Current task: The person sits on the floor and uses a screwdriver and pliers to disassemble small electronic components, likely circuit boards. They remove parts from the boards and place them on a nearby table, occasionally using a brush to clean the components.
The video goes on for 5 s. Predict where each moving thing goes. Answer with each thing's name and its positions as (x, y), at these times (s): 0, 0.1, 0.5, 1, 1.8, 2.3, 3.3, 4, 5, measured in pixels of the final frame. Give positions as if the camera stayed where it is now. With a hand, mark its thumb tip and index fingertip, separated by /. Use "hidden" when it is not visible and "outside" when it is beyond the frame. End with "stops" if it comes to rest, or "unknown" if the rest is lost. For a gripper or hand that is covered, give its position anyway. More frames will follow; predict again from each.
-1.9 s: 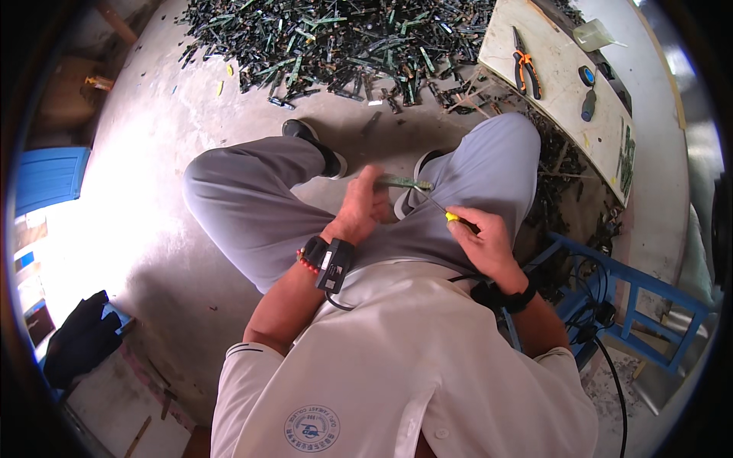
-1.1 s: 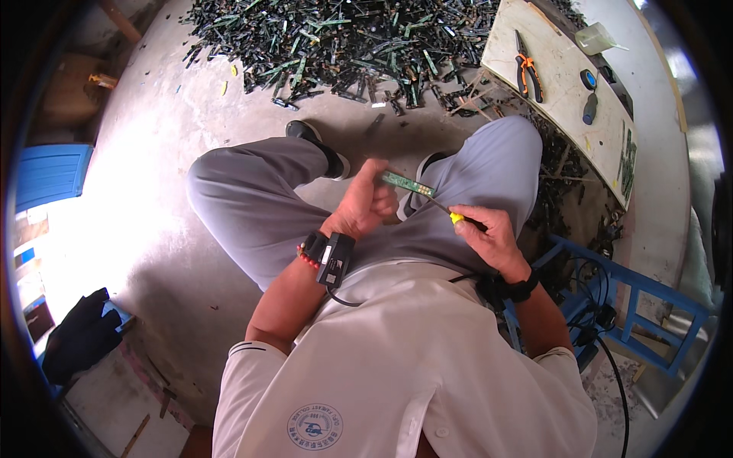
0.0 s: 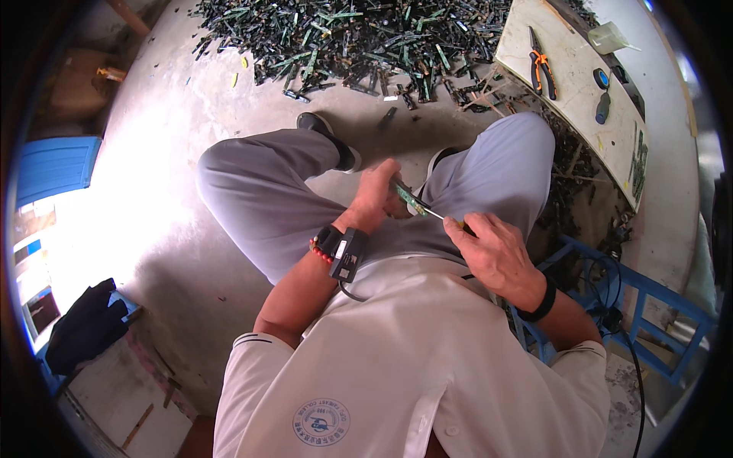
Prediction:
green circuit board strip: (409, 198) (408, 200) (405, 203) (394, 195) (388, 193) (399, 202) (378, 200) stops
yellow and black screwdriver: (448, 221) (447, 220) (450, 214) (437, 226) (426, 220) (443, 231) (435, 228) stops
left hand: (396, 164)/(393, 179) (397, 166)/(394, 181) (399, 167)/(393, 183) (394, 150)/(396, 179) (388, 146)/(386, 176) (403, 150)/(399, 190) (383, 145)/(381, 184) (387, 144)/(384, 184) (391, 152)/(387, 187)
right hand: (469, 238)/(453, 223) (470, 240)/(456, 222) (462, 222)/(456, 207) (447, 230)/(431, 225) (439, 233)/(428, 211) (459, 255)/(443, 235) (439, 230)/(426, 228) (439, 233)/(430, 228) (442, 227)/(432, 227)

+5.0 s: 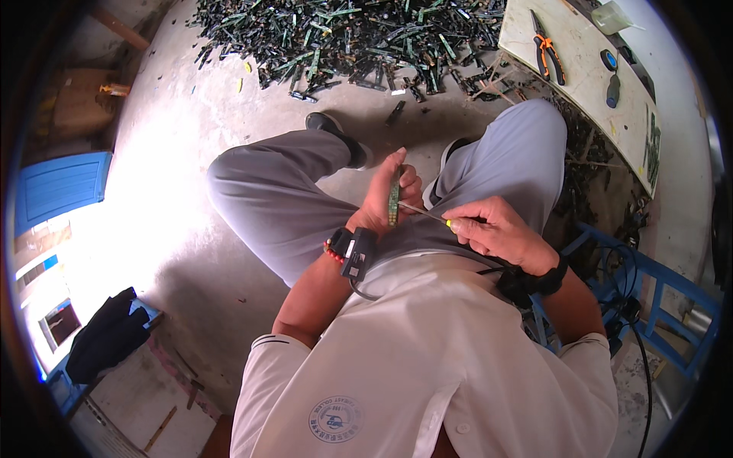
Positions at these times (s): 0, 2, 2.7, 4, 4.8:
green circuit board strip: (394, 197) (402, 189) (399, 181) (401, 184) (420, 181)
yellow and black screwdriver: (446, 221) (448, 222) (460, 222) (570, 66) (570, 66)
left hand: (399, 148)/(397, 185) (393, 142)/(396, 174) (385, 133)/(394, 164) (385, 143)/(401, 176) (402, 144)/(424, 174)
right hand: (454, 223)/(444, 223) (455, 216)/(442, 230) (463, 229)/(460, 216) (462, 173)/(460, 145) (436, 187)/(435, 175)

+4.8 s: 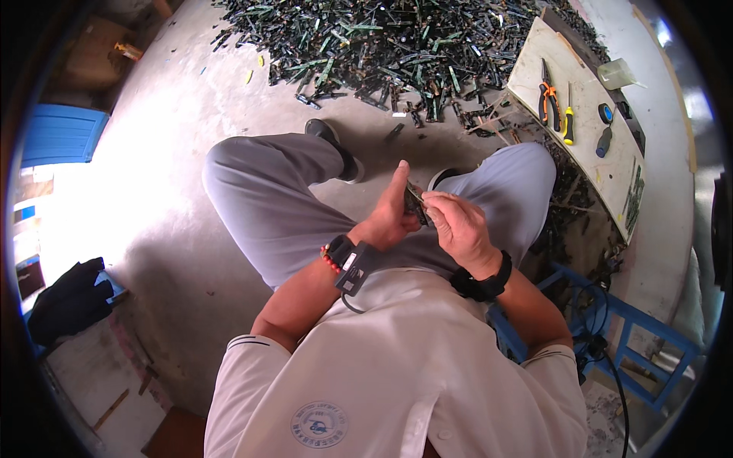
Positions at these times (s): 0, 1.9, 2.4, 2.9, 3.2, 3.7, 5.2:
green circuit board strip: (415, 200) (418, 200) (418, 201) (422, 199) (421, 201) (426, 203) (436, 179)
black plastic casing strip: (416, 210) (417, 205) (416, 204) (419, 202) (419, 204) (422, 205) (436, 195)
left hand: (402, 163)/(418, 194) (419, 173)/(422, 211) (413, 177)/(416, 212) (417, 182)/(413, 211) (415, 184)/(414, 212) (416, 193)/(414, 217) (430, 186)/(423, 207)
right hand: (430, 208)/(431, 196) (431, 207)/(424, 182) (439, 202)/(430, 187) (439, 200)/(434, 191) (436, 202)/(434, 195) (438, 209)/(435, 195) (437, 186)/(432, 184)

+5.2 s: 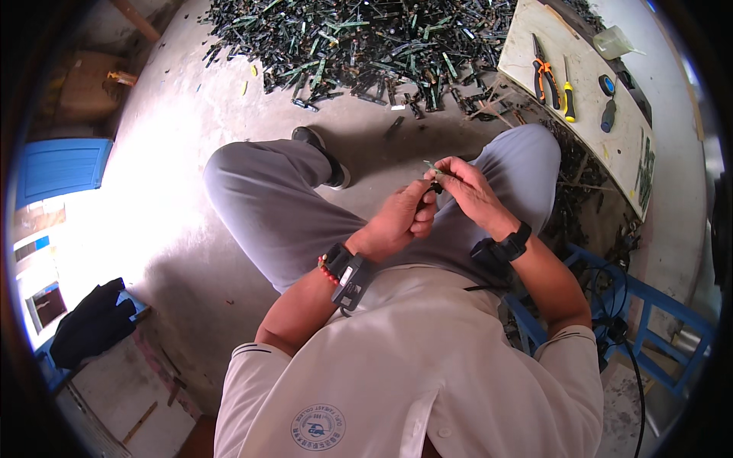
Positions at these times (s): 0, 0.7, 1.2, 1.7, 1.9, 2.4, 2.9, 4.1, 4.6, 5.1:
green circuit board strip: (435, 171) (439, 161) (446, 154) (455, 143) (453, 155) (430, 172) (430, 176) (444, 156) (472, 142) (435, 159)
black plastic casing strip: (435, 188) (435, 177) (435, 175) (441, 180) (435, 189) (424, 195) (421, 210) (426, 202) (419, 199) (413, 216)
left hand: (428, 179)/(423, 201) (441, 173)/(439, 203) (444, 171)/(443, 203) (446, 183)/(439, 214) (432, 195)/(425, 220) (433, 189)/(431, 218) (432, 193)/(428, 214) (436, 199)/(429, 223) (428, 192)/(422, 218) (424, 192)/(423, 218)
right hand: (437, 177)/(433, 176) (439, 165)/(430, 162) (439, 157)/(430, 163) (443, 151)/(435, 162) (439, 159)/(436, 165) (428, 172)/(427, 160) (426, 178)/(426, 169) (433, 167)/(430, 171) (464, 141)/(451, 148) (429, 161)/(419, 175)

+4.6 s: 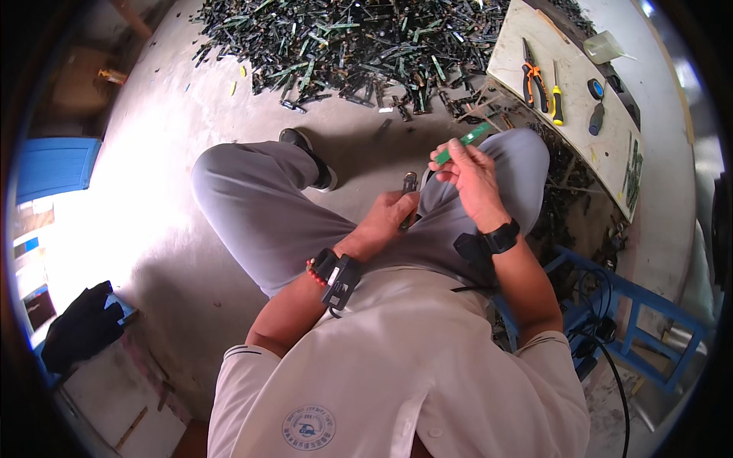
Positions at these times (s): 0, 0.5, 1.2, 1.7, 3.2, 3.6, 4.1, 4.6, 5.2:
green circuit board strip: (462, 144) (425, 161) (571, 271) (565, 204) (429, 177) (427, 182) (417, 195) (417, 182) (405, 189)
black plastic casing strip: (408, 200) (402, 217) hidden hidden hidden hidden hidden hidden hidden
left hand: (416, 194)/(410, 219) (413, 193)/(412, 219) (417, 189)/(409, 210) (412, 189)/(404, 211) (397, 175)/(398, 203) (400, 177)/(400, 205) (405, 179)/(405, 205) (419, 184)/(421, 209) (406, 178)/(409, 204)
right hand: (454, 143)/(441, 150) (418, 162)/(409, 176) (566, 267)/(559, 274) (561, 201)/(554, 193) (416, 191)/(407, 193) (454, 176)/(440, 176) (423, 207)/(418, 193) (418, 204)/(423, 172) (521, 99)/(540, 89)

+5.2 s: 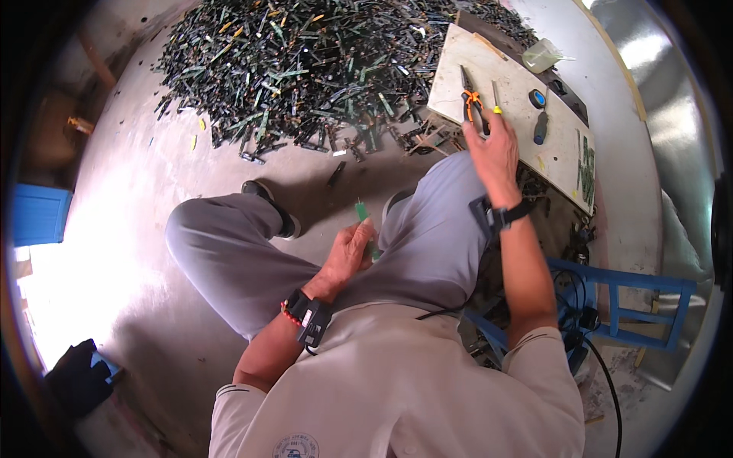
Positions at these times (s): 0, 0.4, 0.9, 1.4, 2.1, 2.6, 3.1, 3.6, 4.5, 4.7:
green circuit board strip: (368, 230) (360, 231) (365, 231) (369, 235) (367, 237) (367, 239) (369, 242) (374, 245) (376, 248) (379, 249)
orange and black needle-nose pliers: (472, 100) (472, 96) (451, 174) (416, 211) (410, 217) (418, 219) (411, 239) (411, 240) (417, 242) (420, 243)
left hand: (367, 220)/(373, 243) (359, 220)/(367, 243) (366, 222)/(372, 246) (372, 226)/(372, 249) (371, 230)/(369, 256) (370, 229)/(370, 256) (374, 231)/(372, 259) (378, 232)/(377, 262) (380, 236)/(383, 262) (383, 240)/(384, 263)
right hand: (465, 127)/(482, 113) (460, 103)/(480, 101) (479, 175)/(433, 166) (431, 235)/(409, 212) (436, 237)/(425, 205) (437, 231)/(429, 209) (429, 249)/(406, 253) (432, 251)/(405, 259) (439, 247)/(409, 260) (439, 245)/(411, 255)

